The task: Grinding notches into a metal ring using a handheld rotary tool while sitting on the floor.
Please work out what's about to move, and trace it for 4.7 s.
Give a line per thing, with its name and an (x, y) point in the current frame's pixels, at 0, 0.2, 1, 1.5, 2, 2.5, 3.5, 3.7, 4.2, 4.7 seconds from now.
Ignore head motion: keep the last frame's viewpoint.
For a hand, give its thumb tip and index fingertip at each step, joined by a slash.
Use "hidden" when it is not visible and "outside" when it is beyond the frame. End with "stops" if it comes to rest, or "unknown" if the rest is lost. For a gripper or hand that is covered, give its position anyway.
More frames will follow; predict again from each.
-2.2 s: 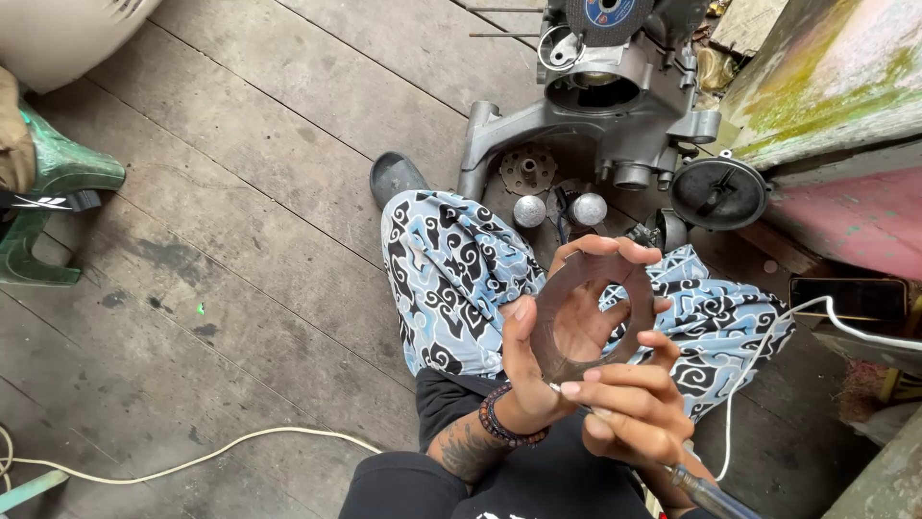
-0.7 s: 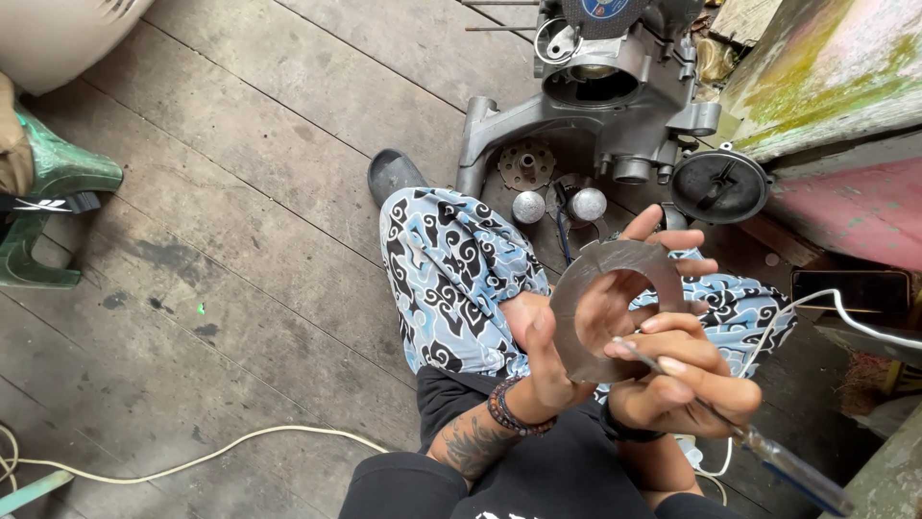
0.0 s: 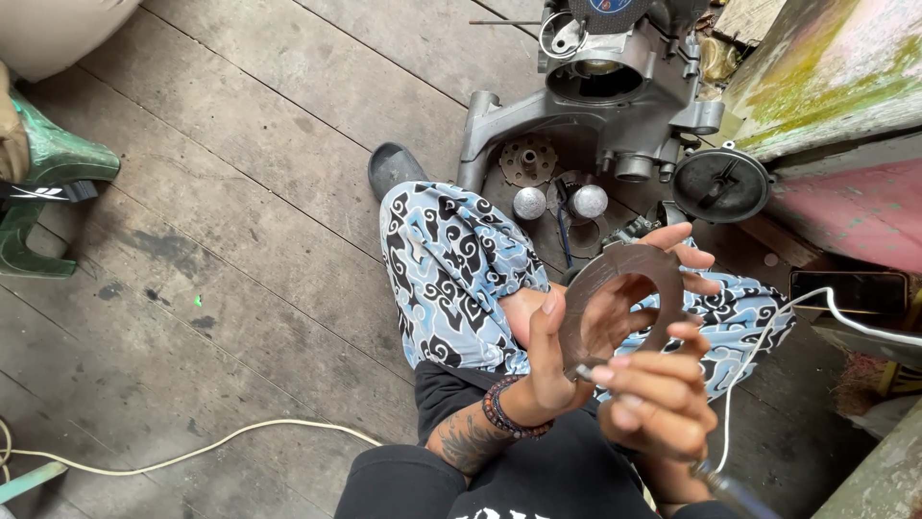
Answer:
slim metal tool with dark blue handle: (694, 464) (701, 457) (675, 471) (678, 471) (684, 461) (687, 451) (695, 449) (687, 456) (692, 457) (665, 471)
left hand: (553, 298)/(643, 272) (552, 298)/(645, 269) (556, 301)/(671, 233) (551, 304)/(645, 236) (546, 302)/(644, 244) (545, 297)/(640, 236) (548, 300)/(646, 238) (543, 301)/(640, 239) (545, 301)/(647, 238) (552, 301)/(649, 239)
right hand: (615, 399)/(636, 406) (623, 390)/(645, 395) (592, 413)/(614, 413) (595, 407)/(621, 412) (598, 391)/(621, 408) (607, 391)/(628, 399) (619, 383)/(636, 388) (600, 391)/(624, 404) (608, 388)/(631, 404) (587, 431)/(599, 419)

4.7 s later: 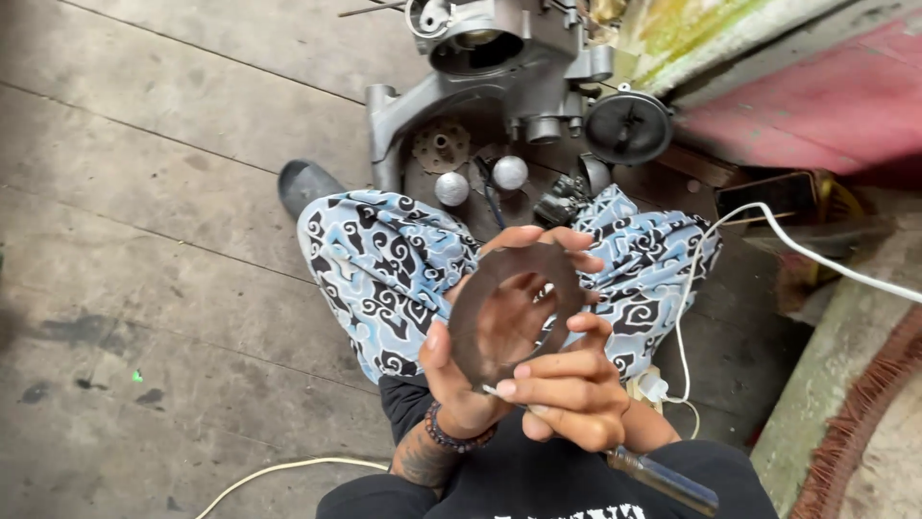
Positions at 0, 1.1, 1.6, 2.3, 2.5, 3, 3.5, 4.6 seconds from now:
flat notched metal ring: (516, 314) (532, 312) (529, 311) (533, 323) (535, 326) (527, 314) stops
slim metal tool with dark blue handle: (605, 451) (625, 448) (623, 447) (650, 436) (652, 438) (635, 449) (651, 435) (636, 448)
left hand: (442, 323)/(534, 232) (466, 314)/(552, 231) (463, 319)/(553, 229) (471, 336)/(566, 244) (476, 342)/(570, 247) (464, 319)/(561, 235) (476, 327)/(567, 237) (460, 327)/(558, 240)
right hand: (527, 430)/(537, 415) (539, 411)/(556, 409) (542, 414)/(562, 406) (573, 396)/(592, 388) (568, 412)/(586, 402) (546, 417)/(567, 422) (571, 391)/(588, 390) (550, 408)/(574, 410)

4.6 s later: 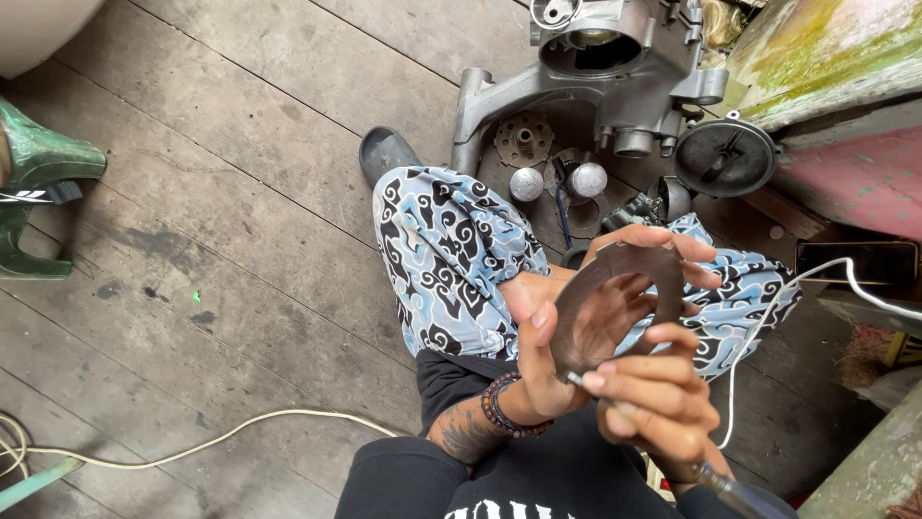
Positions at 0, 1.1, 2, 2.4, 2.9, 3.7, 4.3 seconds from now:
slim metal tool with dark blue handle: (694, 469) (761, 456) (658, 435) (655, 437) (655, 443) (655, 447) (648, 456)
left hand: (548, 306)/(664, 240) (562, 253)/(647, 275) (559, 267)/(673, 214) (563, 281)/(638, 252) (552, 296)/(659, 230) (546, 304)/(650, 233) (542, 300)/(647, 231)
right hand: (604, 409)/(632, 416) (705, 428)/(724, 399) (588, 387)/(606, 391) (599, 379)/(614, 395) (606, 383)/(618, 399) (607, 387)/(619, 401) (597, 399)/(605, 414)

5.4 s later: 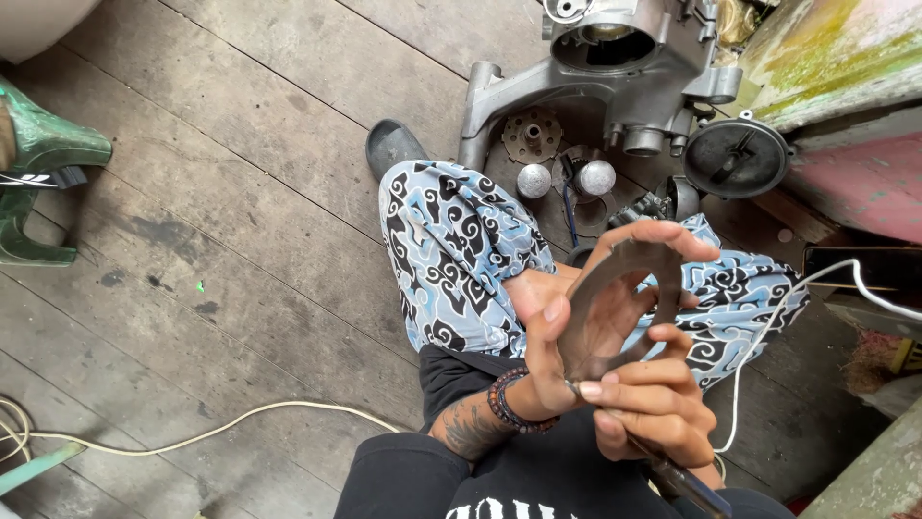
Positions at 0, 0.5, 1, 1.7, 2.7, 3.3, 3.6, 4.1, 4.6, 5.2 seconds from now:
flat notched metal ring: (619, 310) (619, 316) (620, 317) (615, 318) (611, 309) (599, 312) (598, 313) (588, 309) (586, 312) (593, 317)
left hand: (561, 295)/(668, 232) (562, 310)/(675, 237) (563, 306)/(676, 239) (556, 306)/(667, 243) (532, 278)/(655, 250) (554, 297)/(631, 258) (553, 301)/(630, 262) (547, 308)/(611, 255) (549, 315)/(615, 257) (554, 321)/(622, 264)
right hand: (597, 411)/(611, 416) (608, 396)/(625, 414) (599, 415)/(616, 425) (593, 415)/(610, 425) (602, 393)/(619, 407) (586, 410)/(600, 421) (603, 391)/(617, 410) (597, 387)/(616, 400) (600, 390)/(614, 399) (598, 397)/(612, 407)

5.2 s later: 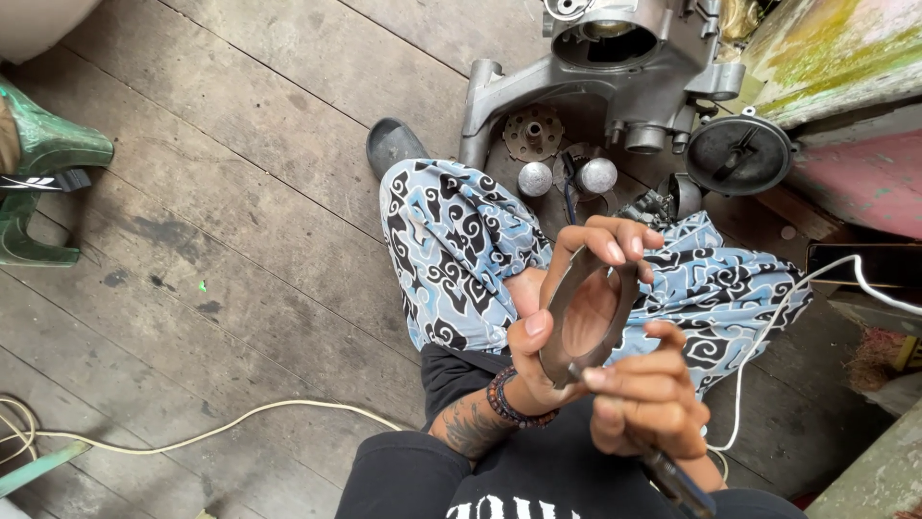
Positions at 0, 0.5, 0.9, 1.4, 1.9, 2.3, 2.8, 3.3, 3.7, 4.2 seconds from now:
flat notched metal ring: (589, 314) (598, 323) (632, 303) (628, 295) (623, 295) (604, 293) (604, 304) (596, 315) (592, 312) (582, 307)
slim metal tool with dark blue handle: (645, 450) (656, 437) (698, 395) (667, 429) (663, 428) (646, 421) (645, 428) (638, 420) (616, 429) hidden
left hand: (551, 318)/(618, 262) (551, 318)/(617, 272) (584, 221)/(704, 229) (574, 270)/(684, 200) (577, 273)/(683, 206) (551, 269)/(652, 202) (546, 272)/(650, 210) (536, 286)/(630, 218) (531, 279)/(622, 216) (524, 269)/(611, 210)
right hand: (597, 396)/(612, 405) (613, 389)/(628, 394) (678, 362)/(712, 361) (622, 374)/(640, 382) (613, 364)/(620, 377) (591, 363)/(595, 376) (586, 364)/(591, 379) (580, 366)/(593, 380) (567, 379)/(578, 391) (554, 368)/(562, 382)

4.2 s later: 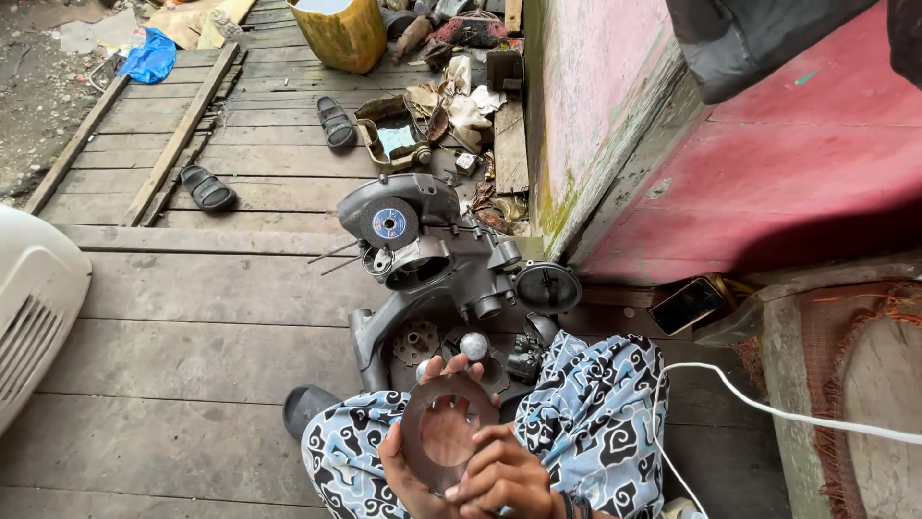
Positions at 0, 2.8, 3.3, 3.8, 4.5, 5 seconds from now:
flat notched metal ring: (449, 434) (452, 435) (444, 433) (441, 432) (400, 372) (430, 372)
slim metal tool with dark blue handle: hidden hidden hidden hidden (535, 417) (515, 456)
left hand: (395, 427)/(437, 359) (402, 422)/(443, 362) (392, 425)/(432, 361) (389, 426)/(428, 361) (354, 394)/(386, 315) (386, 378)/(431, 314)

